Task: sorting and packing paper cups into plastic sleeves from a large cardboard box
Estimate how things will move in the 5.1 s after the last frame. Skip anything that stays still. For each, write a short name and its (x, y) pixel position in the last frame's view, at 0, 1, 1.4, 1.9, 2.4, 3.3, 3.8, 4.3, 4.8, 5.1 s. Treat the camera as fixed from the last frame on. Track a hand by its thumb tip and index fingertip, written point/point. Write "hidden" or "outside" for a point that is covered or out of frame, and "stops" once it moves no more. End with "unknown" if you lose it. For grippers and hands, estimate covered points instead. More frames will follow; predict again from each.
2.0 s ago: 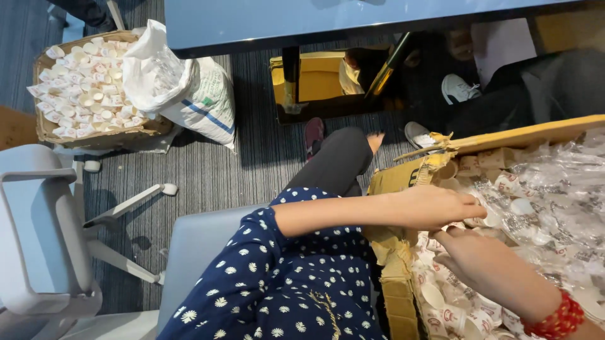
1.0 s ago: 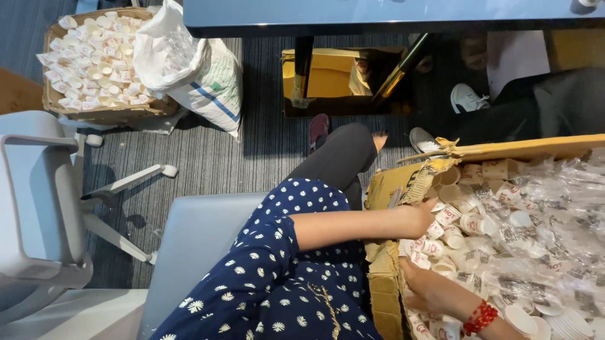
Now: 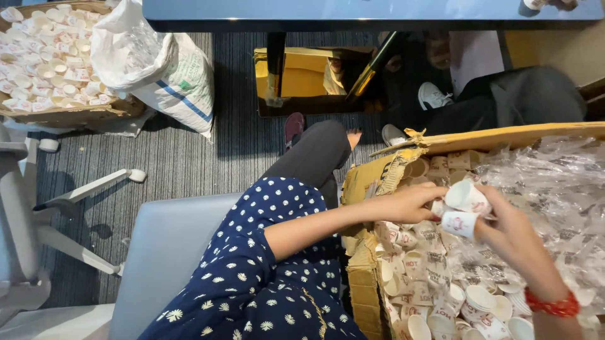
stack of white paper cups: (458, 221) (440, 188) (434, 177) (443, 167) (440, 156) (441, 155) (441, 158) (436, 157) (459, 178) (445, 185)
left hand: (441, 217)/(455, 195) (432, 202)/(449, 153) (422, 194)/(443, 166) (436, 179)/(458, 147) (435, 173)/(447, 140) (437, 169)/(439, 132) (435, 171)/(438, 135) (432, 175)/(451, 143) (434, 200)/(460, 161) (434, 217)/(458, 159)
right hand: (470, 217)/(470, 189) (437, 186)/(474, 145) (445, 187)/(436, 172) (459, 180)/(455, 162) (418, 207)/(413, 193) (410, 188)/(413, 175) (382, 184)/(390, 168) (493, 188)/(507, 170) (467, 183)/(485, 162) (453, 185)/(461, 164)

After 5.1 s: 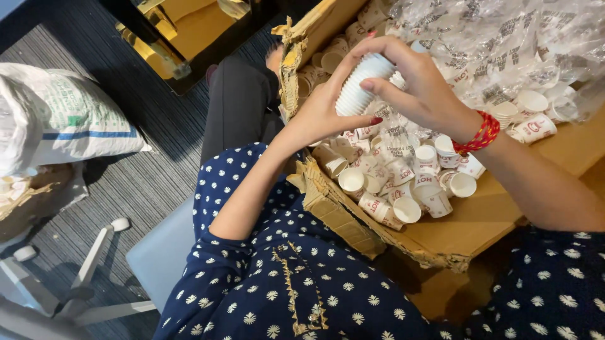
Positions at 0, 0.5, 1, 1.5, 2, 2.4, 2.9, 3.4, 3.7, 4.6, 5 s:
stack of white paper cups: (364, 83) (341, 59) (352, 74) (368, 78) (348, 73) (348, 77) (356, 77) (350, 63) (384, 69) (310, 57) outside
left hand: (375, 121)/(362, 44) (360, 88)/(329, 30) (360, 105)/(351, 41) (362, 121)/(359, 52) (359, 104)/(341, 43) (359, 105)/(340, 45) (363, 106)/(346, 47) (361, 100)/(343, 38) (359, 120)/(366, 55) (285, 87)/(281, 6) outside
right hand: (368, 80)/(363, 51) (351, 191)/(331, 162) (421, 39)/(413, 41) (396, 48)/(387, 47) (349, 188)/(331, 172) (349, 137)/(343, 128) (348, 168)/(341, 167) (421, 85)/(411, 77) (433, 32)/(426, 26) (353, 69)/(339, 48) outside

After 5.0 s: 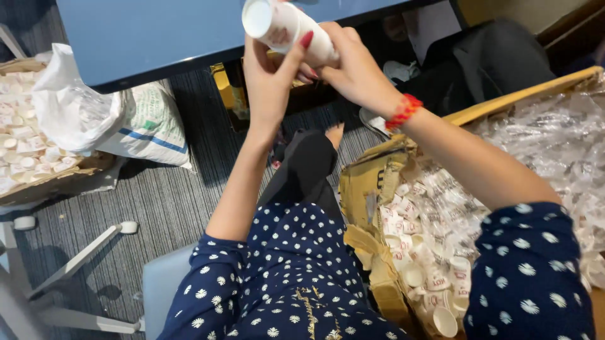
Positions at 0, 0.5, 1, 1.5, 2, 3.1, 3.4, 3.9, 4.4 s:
stack of white paper cups: (288, 32) outside (266, 4) stops
clear printed plastic sleeve: hidden hidden (476, 166) (474, 178) (438, 187) outside outside outside outside
left hand: (303, 44)/(280, 7) (262, 3)/outside (310, 151)/(283, 122) (296, 185)/(293, 162) (367, 142)/(375, 126) outside outside outside outside
right hand: (320, 70)/(314, 34) (283, 91)/(282, 59) (474, 163)/(488, 149) (484, 172)/(488, 157) (436, 182)/(419, 145) outside outside outside outside

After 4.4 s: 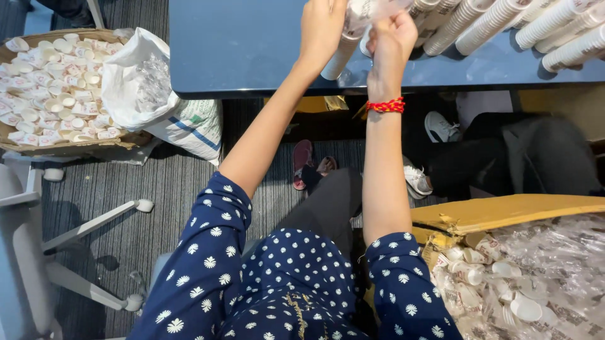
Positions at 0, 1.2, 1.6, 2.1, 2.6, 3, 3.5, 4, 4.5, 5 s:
stack of white paper cups: (344, 47) (369, 65) (356, 210) (367, 256) (334, 256) (347, 244) (353, 237) (353, 243) (344, 236) (347, 239)
clear printed plastic sleeve: (367, 17) (378, 70) (355, 213) (367, 251) (333, 250) (346, 238) (353, 233) (353, 237) (342, 229) (346, 235)
left hand: outside/(334, 5) (283, 15)/(284, 23) (337, 118)/(329, 115) (349, 156)/(343, 151) (322, 155)/(322, 157) (305, 153)/(314, 160) (322, 166)/(323, 180) (330, 169)/(330, 182) (304, 163)/(306, 173) (307, 176)/(311, 182)
right hand: (375, 10)/(380, 12) (345, 19)/(334, 21) (369, 117)/(355, 130) (366, 176)/(343, 166) (369, 179)/(353, 177) (356, 173)/(343, 181) (364, 158)/(351, 162) (349, 164)/(340, 163) (363, 166)/(363, 160) (353, 180)/(331, 169)

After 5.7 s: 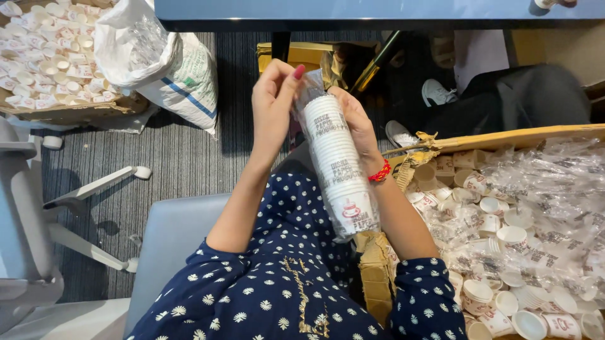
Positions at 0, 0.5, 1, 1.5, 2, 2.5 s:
stack of white paper cups: (339, 165) (348, 157) (342, 161) (334, 172) (365, 157) (369, 159)
clear printed plastic sleeve: (337, 159) (348, 153) (342, 161) (334, 172) (365, 159) (371, 161)
left hand: (289, 69)/(290, 79) (312, 116)/(320, 87) (322, 95)/(323, 100) (313, 89)/(315, 98) (335, 120)/(337, 105) (338, 140)/(359, 117)
right hand: (342, 95)/(332, 107) (349, 93)/(341, 103) (343, 94)/(338, 106) (329, 106)/(327, 112) (370, 71)/(358, 88) (347, 84)/(339, 95)

